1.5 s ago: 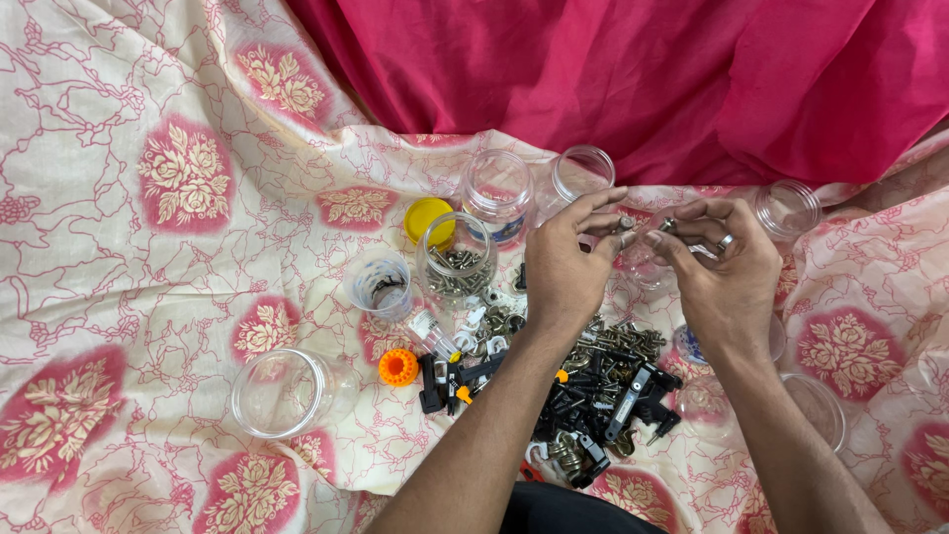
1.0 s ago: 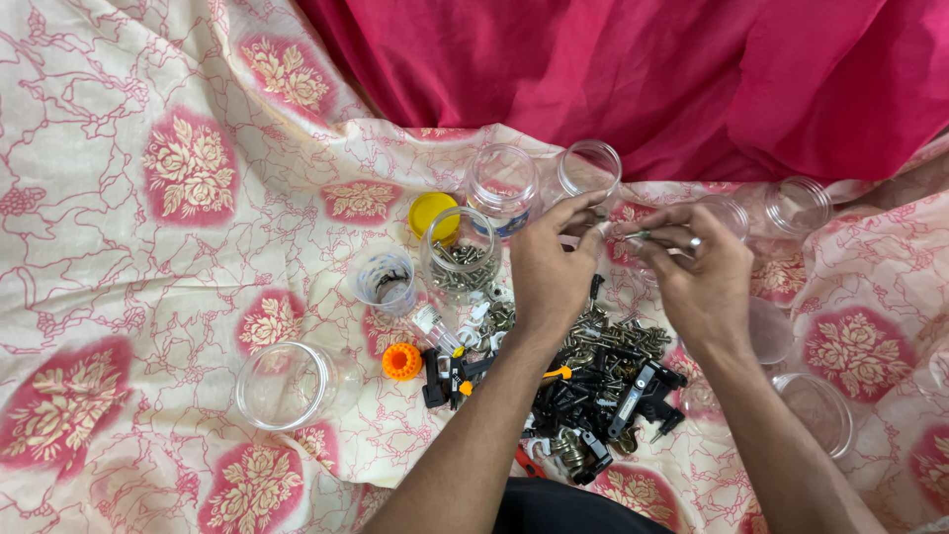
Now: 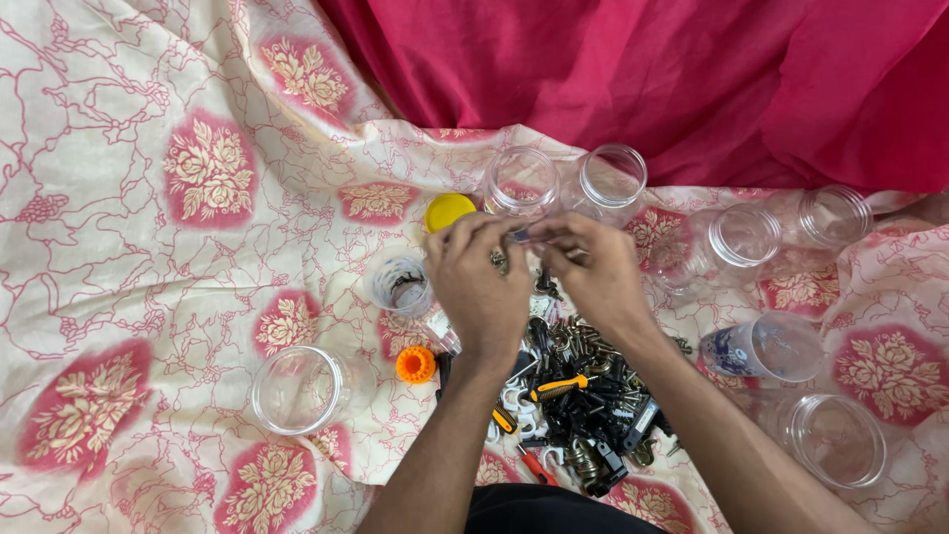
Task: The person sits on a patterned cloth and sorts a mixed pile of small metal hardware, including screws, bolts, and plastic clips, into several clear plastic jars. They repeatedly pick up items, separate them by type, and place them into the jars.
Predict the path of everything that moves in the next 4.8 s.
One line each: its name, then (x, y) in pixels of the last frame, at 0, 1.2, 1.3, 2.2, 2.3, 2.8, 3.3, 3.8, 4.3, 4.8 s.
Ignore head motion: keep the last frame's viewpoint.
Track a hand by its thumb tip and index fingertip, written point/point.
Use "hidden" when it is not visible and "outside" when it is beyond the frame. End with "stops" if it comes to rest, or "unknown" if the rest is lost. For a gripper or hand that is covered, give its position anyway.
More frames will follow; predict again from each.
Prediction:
small silver screw: hidden hidden hidden hidden hidden hidden (612, 311) (635, 315) (651, 313) (668, 311)
small silver screw: hidden hidden hidden hidden hidden (615, 321) (642, 316) (645, 326) (664, 322) (688, 317)
left hand: (510, 239)/(514, 223) (605, 336)/(594, 317) (596, 331)/(590, 315) (578, 322)/(579, 317) (577, 321)/(579, 317) (572, 321)/(580, 320) (613, 307)/(603, 313) (649, 315)/(638, 313) (660, 315)/(660, 314) (667, 300)/(673, 305)
right hand: (542, 251)/(532, 231) (639, 331)/(642, 306) (635, 325)/(634, 306) (618, 333)/(611, 313) (615, 333)/(612, 317) (621, 327)/(621, 318) (657, 318)/(642, 312) (655, 332)/(651, 315) (669, 326)/(658, 301) (691, 323)/(705, 282)

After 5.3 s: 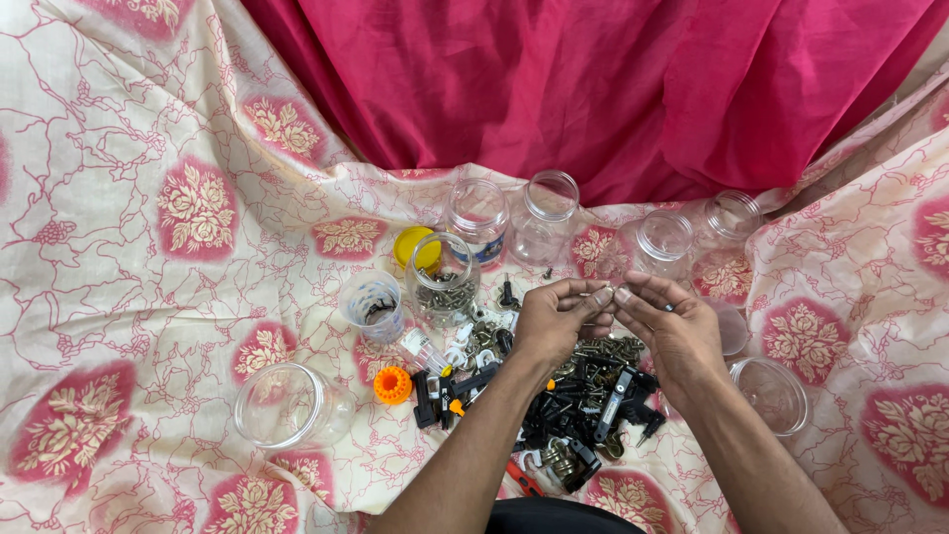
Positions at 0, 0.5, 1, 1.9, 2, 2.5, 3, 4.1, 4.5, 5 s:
small silver screw: (603, 295) (589, 290) (601, 263) (553, 254) (529, 257) (424, 250) hidden hidden hidden hidden
small silver screw: (620, 294) (625, 293) (632, 264) (598, 269) (570, 269) (451, 263) hidden hidden hidden hidden
left hand: (603, 294)/(604, 288) (594, 295)/(595, 281) (598, 272)/(601, 257) (559, 264)/(552, 250) (532, 266)/(525, 250) (427, 261)/(410, 243) (537, 312)/(538, 295) (542, 350)/(548, 343) (554, 312)/(549, 308) (556, 310)/(555, 310)
right hand: (630, 296)/(630, 278) (623, 305)/(628, 278) (632, 279)/(644, 247) (596, 280)/(595, 257) (569, 278)/(568, 258) (458, 270)/(450, 248) (552, 349)/(549, 318) (581, 348)/(572, 331) (564, 343)/(560, 334) (577, 340)/(568, 327)

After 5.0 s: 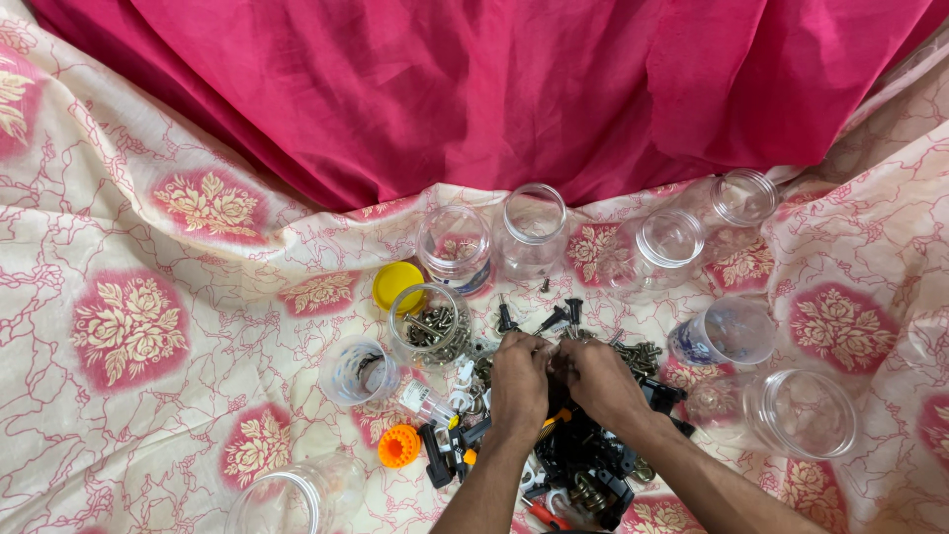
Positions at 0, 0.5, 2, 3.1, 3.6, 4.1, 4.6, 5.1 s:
small metal screws: hidden (565, 344) (566, 316) (558, 318) (566, 313) stops
silver bolt: hidden (589, 343) (600, 305) (574, 323) (580, 319) (582, 315) (582, 324) (590, 311)
left hand: (548, 348)/(547, 345) (563, 343)/(564, 340) (571, 324)/(565, 312) (566, 313)/(559, 301) (565, 315)/(564, 302) (566, 320)/(568, 302) (563, 319)/(563, 304) (554, 321)/(553, 304)
right hand: (577, 372)/(564, 358) (593, 349)/(600, 326) (599, 315)/(595, 296) (582, 330)/(578, 323) (593, 321)/(586, 313) (597, 316)/(588, 309) (583, 333)/(579, 319) (609, 310)/(597, 296)

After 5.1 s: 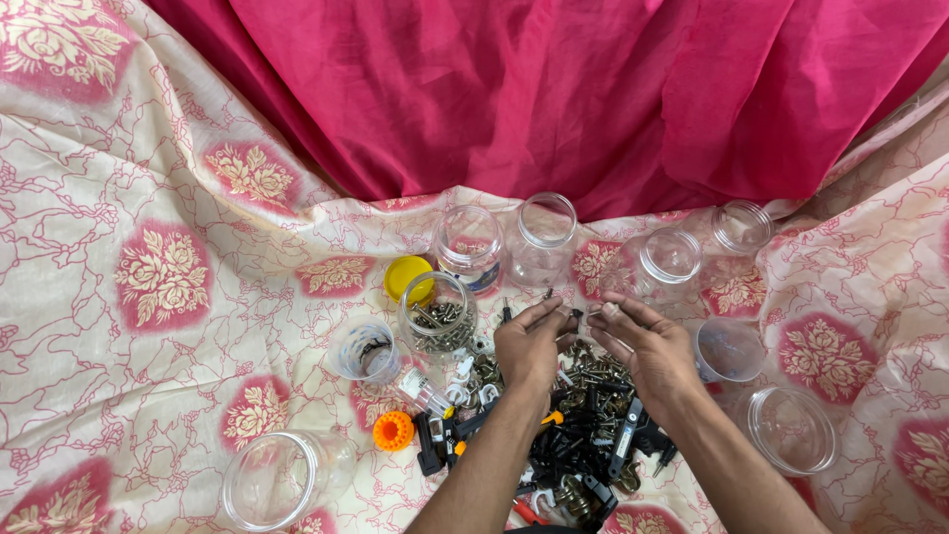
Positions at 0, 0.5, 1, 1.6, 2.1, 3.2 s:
small metal screws: (574, 313) (566, 309) (563, 312) (559, 316) (572, 306) (483, 300)
silver bolt: (596, 310) (607, 303) (590, 316) (598, 314) (604, 304) (505, 295)
left hand: (561, 316)/(561, 302) (571, 315)/(579, 283) (583, 302)/(580, 312) (565, 324)/(557, 304) (572, 317)/(580, 295) (490, 307)/(478, 283)
right hand: (615, 310)/(604, 298) (605, 315)/(607, 295) (596, 329)/(591, 316) (603, 321)/(598, 315) (606, 318)/(602, 312) (508, 311)/(504, 285)

